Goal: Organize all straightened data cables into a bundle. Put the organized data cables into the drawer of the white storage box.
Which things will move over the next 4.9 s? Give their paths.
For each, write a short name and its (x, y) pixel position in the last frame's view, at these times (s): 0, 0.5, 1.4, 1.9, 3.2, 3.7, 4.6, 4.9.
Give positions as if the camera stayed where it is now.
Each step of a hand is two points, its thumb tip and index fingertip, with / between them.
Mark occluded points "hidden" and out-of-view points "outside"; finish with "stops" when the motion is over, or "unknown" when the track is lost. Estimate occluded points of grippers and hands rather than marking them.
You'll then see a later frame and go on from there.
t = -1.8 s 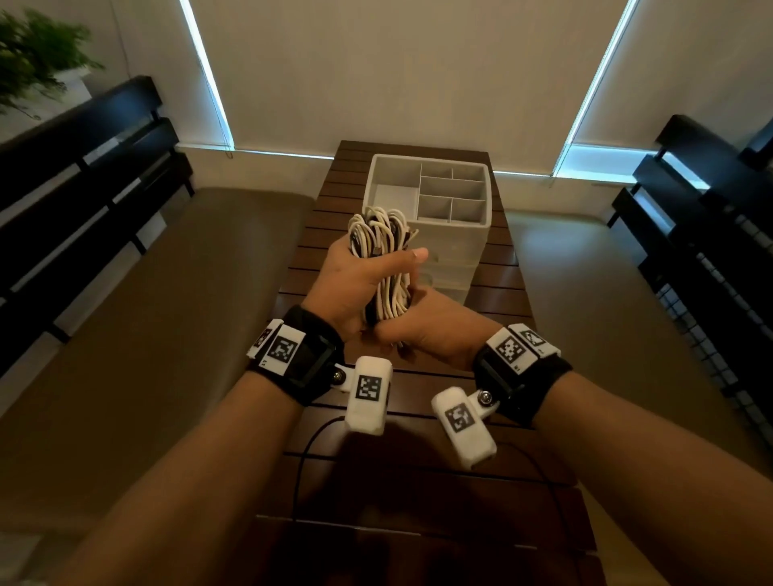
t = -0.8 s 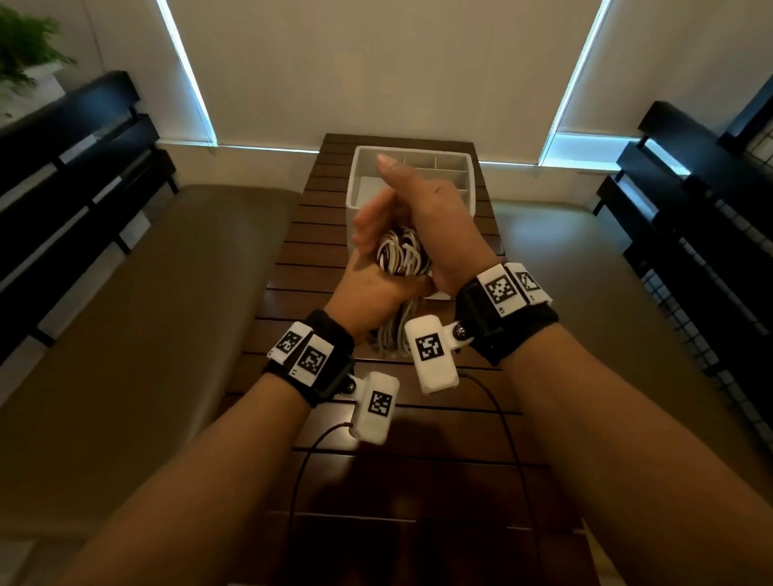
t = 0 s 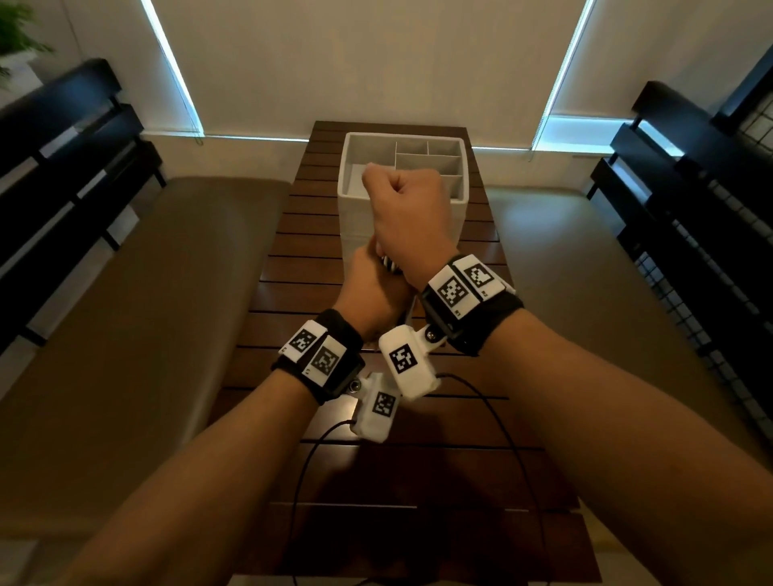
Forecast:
bundle of white and black cables: (390, 265) (375, 245) (372, 253) (327, 274) (304, 315) (316, 252) (323, 258) (326, 276)
translucent plastic drawer: (422, 252) (422, 252) (422, 252) (422, 252) (422, 252) (398, 291) (404, 325) (398, 328)
left hand: (410, 274)/(411, 254) (410, 242)/(397, 239) (403, 250)/(389, 256) (346, 257)/(343, 243) (326, 293)/(317, 272) (346, 232)/(323, 232) (344, 239)/(328, 241) (342, 250)/(333, 260)
right hand: (372, 166)/(377, 221) (354, 320)/(350, 271) (353, 329)/(359, 319) (426, 268)/(429, 268) (459, 299)/(458, 307) (396, 295)/(390, 302) (398, 351)/(383, 366) (402, 301)/(402, 303)

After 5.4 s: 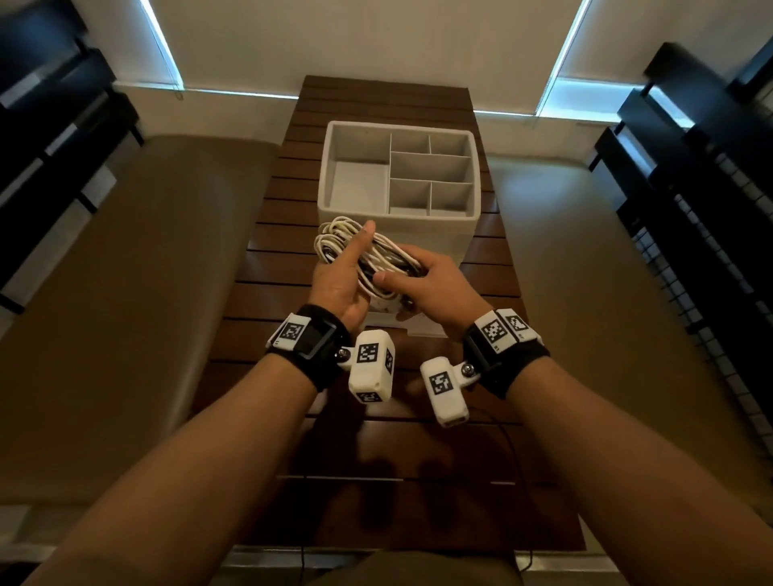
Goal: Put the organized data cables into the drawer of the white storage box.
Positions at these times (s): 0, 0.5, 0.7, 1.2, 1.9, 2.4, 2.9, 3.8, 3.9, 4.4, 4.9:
bundle of white and black cables: (366, 255) (378, 261) (386, 249) (386, 273) (387, 287) (389, 296) (392, 291) (380, 281) (380, 282) (380, 277) (390, 279)
left hand: (380, 228)/(376, 245) (358, 224)/(359, 247) (361, 208)/(381, 235) (330, 239)/(358, 259) (380, 261)/(383, 240) (374, 283)/(387, 270) (369, 279)/(388, 268) (344, 186)/(335, 174) (336, 189)/(335, 178) (332, 189)/(332, 189) (336, 192)/(331, 193)
right hand: (378, 277)/(379, 252) (395, 276)/(392, 242) (405, 260)/(402, 227) (405, 283)/(398, 248) (401, 299)/(398, 273) (412, 288)/(412, 280) (430, 281)/(413, 273) (392, 289)/(389, 280) (389, 291)/(389, 280) (385, 278)/(394, 274) (425, 256)/(426, 241)

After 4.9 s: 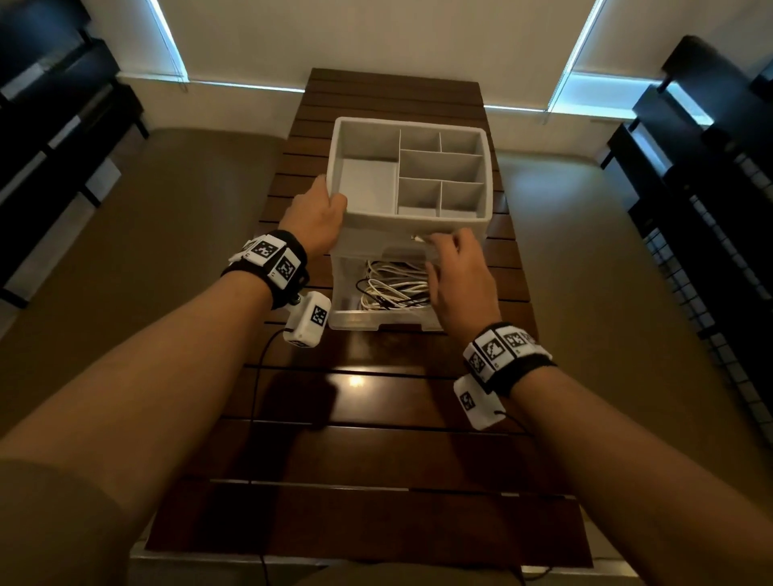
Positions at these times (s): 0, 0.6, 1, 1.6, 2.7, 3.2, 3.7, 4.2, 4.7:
bundle of white and black cables: (395, 285) (385, 285) (387, 284) (394, 280) (394, 283) (379, 275) (388, 277) (407, 272) hidden
translucent plastic drawer: (396, 296) (396, 296) (396, 296) (402, 290) (391, 296) (385, 283) (394, 288) (401, 273) (402, 268)
left hand: (341, 195)/(335, 194) (339, 195)/(334, 195) (338, 194)/(336, 196) (339, 192)/(337, 193) (338, 197)/(337, 199) (337, 196)/(339, 202) (369, 304)/(339, 225) (366, 284)/(330, 230) (366, 279)/(328, 229)
right hand: (432, 262)/(434, 246) (392, 281)/(408, 297) (407, 287)/(408, 283) (385, 311)/(391, 284) (391, 316)/(393, 312) (410, 301)/(396, 282) (425, 298)/(413, 285) (433, 286)/(462, 259) (439, 279)/(460, 250)

